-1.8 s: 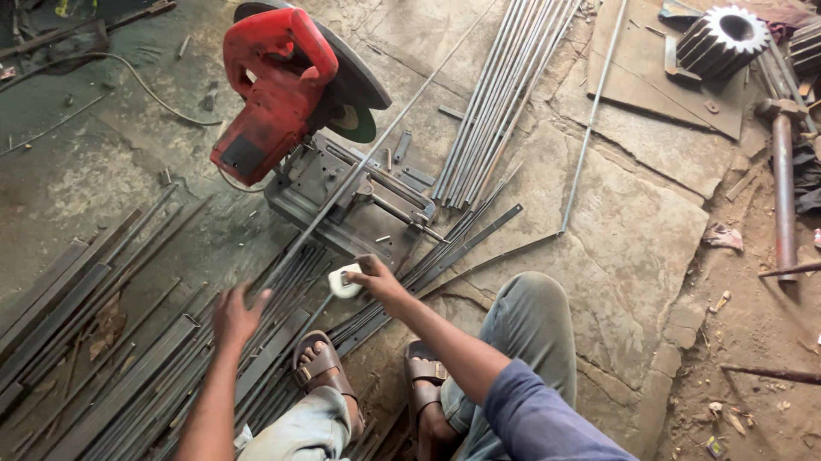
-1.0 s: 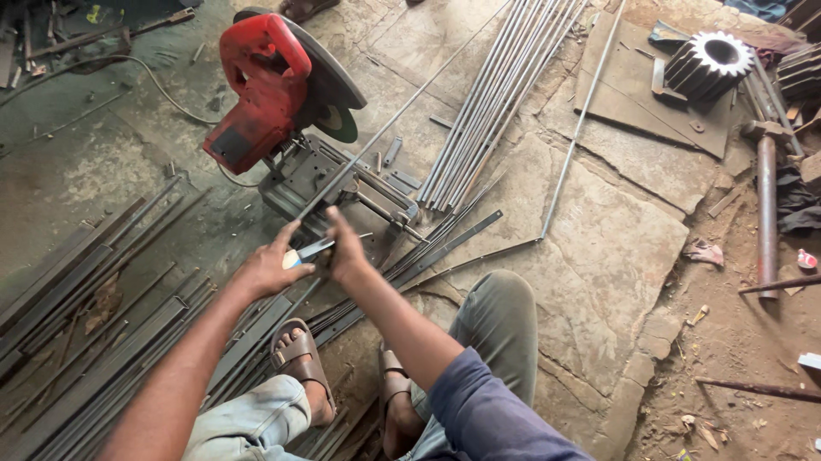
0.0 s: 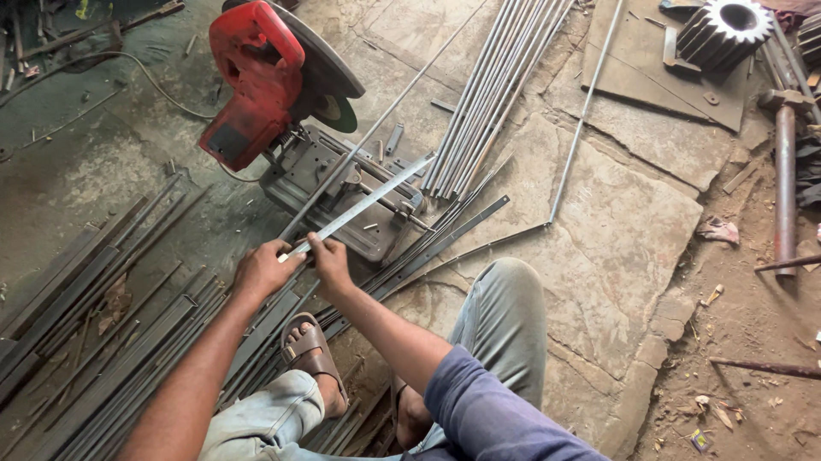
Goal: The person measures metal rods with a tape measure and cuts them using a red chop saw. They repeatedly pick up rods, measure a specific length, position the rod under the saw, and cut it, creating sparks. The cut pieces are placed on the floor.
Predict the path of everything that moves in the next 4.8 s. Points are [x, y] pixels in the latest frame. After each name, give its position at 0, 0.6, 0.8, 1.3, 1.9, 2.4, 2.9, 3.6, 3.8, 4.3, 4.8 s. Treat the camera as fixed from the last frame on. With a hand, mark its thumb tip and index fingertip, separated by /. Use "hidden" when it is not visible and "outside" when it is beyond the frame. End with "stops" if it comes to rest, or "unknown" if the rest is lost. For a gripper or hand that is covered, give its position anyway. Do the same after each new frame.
blue and white tape measure: [282, 257] [250, 272] [258, 267] [235, 287] [192, 338] [324, 279] [341, 252] [309, 232] [281, 259] [209, 346] [208, 340]
small white chalk stick: [371, 227] [371, 227] [371, 227] [371, 227] [371, 227] [371, 227] [371, 227] [371, 227] [371, 227] [361, 237] [317, 246]
left hand: [303, 256]/[288, 250] [268, 271]/[258, 274] [277, 262]/[266, 267] [253, 285]/[242, 281] [204, 340]/[201, 344] [334, 247]/[329, 274] [347, 228]/[341, 256] [326, 224]/[312, 233] [296, 254]/[281, 255] [222, 337]/[214, 336] [222, 333]/[210, 337]
right hand: [313, 235]/[303, 243] [382, 176]/[369, 186] [306, 234]/[302, 240] [337, 207]/[333, 214] [414, 136]/[409, 135] [399, 152]/[397, 146] [401, 155]/[402, 149] [398, 163]/[404, 156] [394, 177]/[393, 170] [373, 244]/[369, 236] [334, 247]/[330, 245]

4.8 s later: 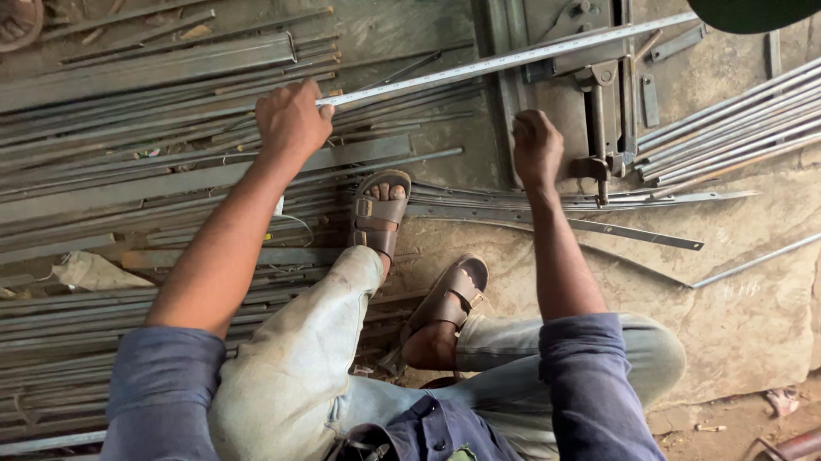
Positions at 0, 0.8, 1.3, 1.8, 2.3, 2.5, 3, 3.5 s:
blue and white tape measure: [312, 105] [311, 108] [309, 110] [304, 110] [304, 113] [306, 111] [318, 110] [363, 142]
small white chalk stick: [518, 119] [475, 85] [523, 74] [518, 69] [513, 73] [515, 77] [539, 130] hidden
left hand: [331, 109]/[315, 103] [335, 115]/[313, 103] [336, 120]/[314, 105] [331, 127]/[309, 101] [332, 129]/[310, 101] [331, 129]/[310, 102] [349, 125]/[330, 96] [378, 164]/[365, 143]
right hand: [521, 123]/[521, 117] [481, 98]/[481, 83] [530, 82]/[528, 79] [522, 73]/[520, 71] [517, 75]/[514, 73] [521, 82]/[514, 85] [551, 120]/[553, 119] [610, 46]/[592, 53]

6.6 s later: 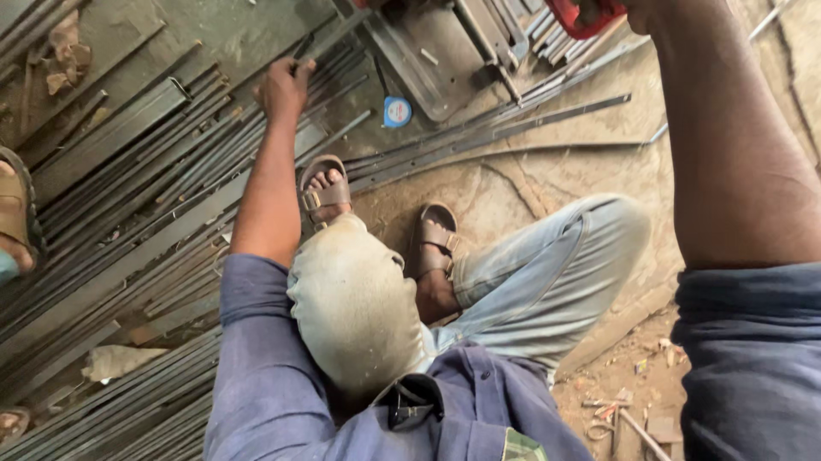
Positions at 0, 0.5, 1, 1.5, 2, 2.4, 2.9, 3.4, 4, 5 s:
red chop saw: hidden hidden [550, 14] outside outside outside outside outside outside outside
long round metal rod: [314, 54] [319, 53] [311, 50] [298, 61] [299, 67] [303, 66] [301, 61] [306, 65] [304, 64] [274, 131]
left hand: [312, 63]/[301, 74] [314, 61]/[303, 70] [305, 61]/[289, 73] [301, 66]/[290, 76] [301, 66]/[289, 78] [302, 67]/[293, 81] [302, 65]/[294, 78] [302, 59]/[294, 73] [302, 61]/[291, 73] [245, 166]/[226, 176]

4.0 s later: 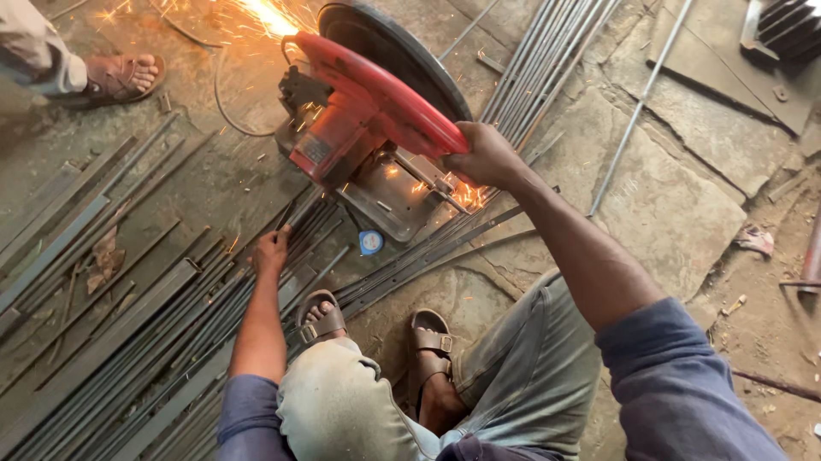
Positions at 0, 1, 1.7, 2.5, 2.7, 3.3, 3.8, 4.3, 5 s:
red chop saw: [368, 109] [326, 91] outside stops
long round metal rod: [290, 224] [271, 282] [304, 272] [304, 272] [304, 272] [304, 272] [266, 312] [363, 278] [269, 291]
thin grey metal rod: hidden hidden [232, 333] [230, 354] [224, 359] [229, 330] hidden hidden hidden
small white chalk stick: [384, 205] [384, 205] [384, 205] [384, 205] [384, 205] [377, 226] [353, 252] [327, 281] hidden
left hand: [290, 222]/[284, 233] [249, 314]/[236, 326] [219, 367]/[215, 392] [218, 380]/[198, 385] [218, 375]/[204, 380] [217, 335]/[198, 333] [189, 339]/[185, 348] [280, 326]/[272, 310] [231, 304]/[216, 309]
right hand: [442, 163]/[444, 146] [472, 75]/[447, 62] [444, 88]/[436, 96] [423, 141]/[420, 132] [374, 213]/[368, 202] [373, 226]/[371, 223] [346, 266]/[336, 267] [316, 268]/[311, 274] [398, 176]/[394, 173]

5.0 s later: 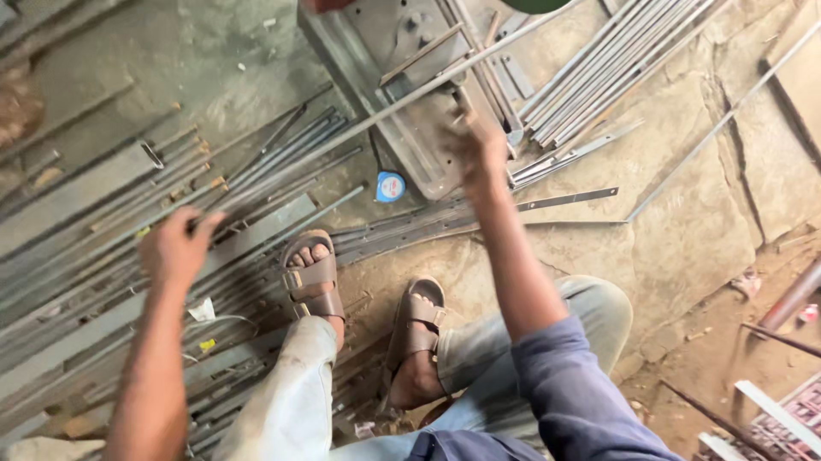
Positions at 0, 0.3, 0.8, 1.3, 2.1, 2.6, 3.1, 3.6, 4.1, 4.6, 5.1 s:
blue and white tape measure: [390, 187] [390, 187] [390, 187] [400, 164] [342, 137] [285, 120] [269, 127] [244, 146] [125, 223] [399, 118] [430, 119]
long round metal rod: [250, 195] [320, 131] [251, 179] [328, 122] [425, 71] stops
left hand: [221, 217]/[198, 217] [318, 159]/[307, 135] [236, 198]/[197, 209] [321, 138]/[323, 115] [412, 192]/[403, 135] [330, 163]/[329, 93] [317, 156]/[292, 140] [295, 168]/[273, 139] [171, 223]/[153, 213] [450, 115]/[425, 120] [485, 115]/[457, 124]
right hand: [470, 118]/[460, 109] [396, 188]/[389, 177] [421, 175]/[429, 150] [398, 192]/[399, 151] [389, 142]/[361, 147] [498, 96]/[497, 96] [463, 107]/[453, 101] [437, 77]/[430, 83] [618, 21]/[608, 25] [549, 14]/[545, 9] [550, 34]/[547, 29]

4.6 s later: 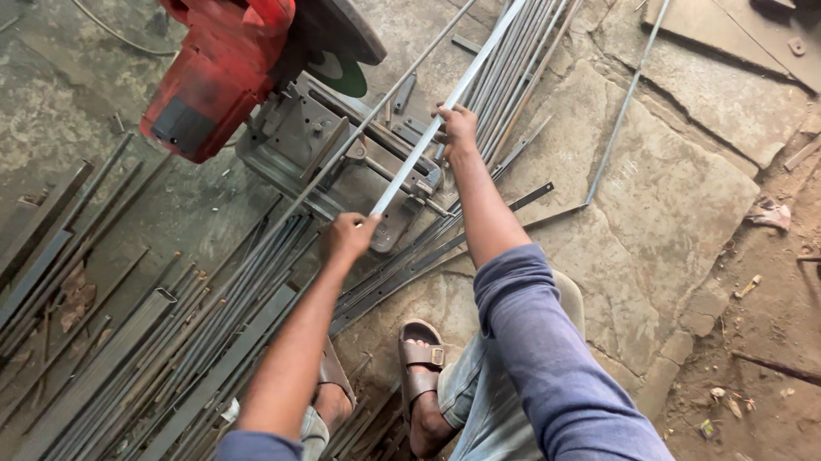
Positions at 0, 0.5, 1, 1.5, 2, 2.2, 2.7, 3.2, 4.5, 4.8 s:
blue and white tape measure: [364, 224] [392, 215] [356, 204] [187, 305] [195, 307] [194, 308] [198, 306] [199, 307] [233, 291] [250, 301]
small white chalk stick: hidden hidden hidden hidden [311, 196] [302, 195] [303, 199] [302, 199] [348, 209] [348, 209]
left hand: [377, 217]/[365, 226] [404, 207]/[391, 219] [372, 202]/[350, 194] [210, 298]/[193, 292] [217, 303]/[201, 302] [218, 303]/[198, 300] [225, 305]/[201, 296] [224, 306]/[200, 298] [255, 289]/[242, 289] [264, 301]/[256, 294]
right hand: [442, 108]/[438, 105] [454, 119]/[451, 116] [448, 124]/[443, 121] [365, 192]/[360, 180] [319, 201]/[311, 192] [307, 197]/[302, 192] [305, 201]/[298, 195] [304, 201]/[300, 195] [361, 139]/[345, 141] [382, 147]/[366, 156]

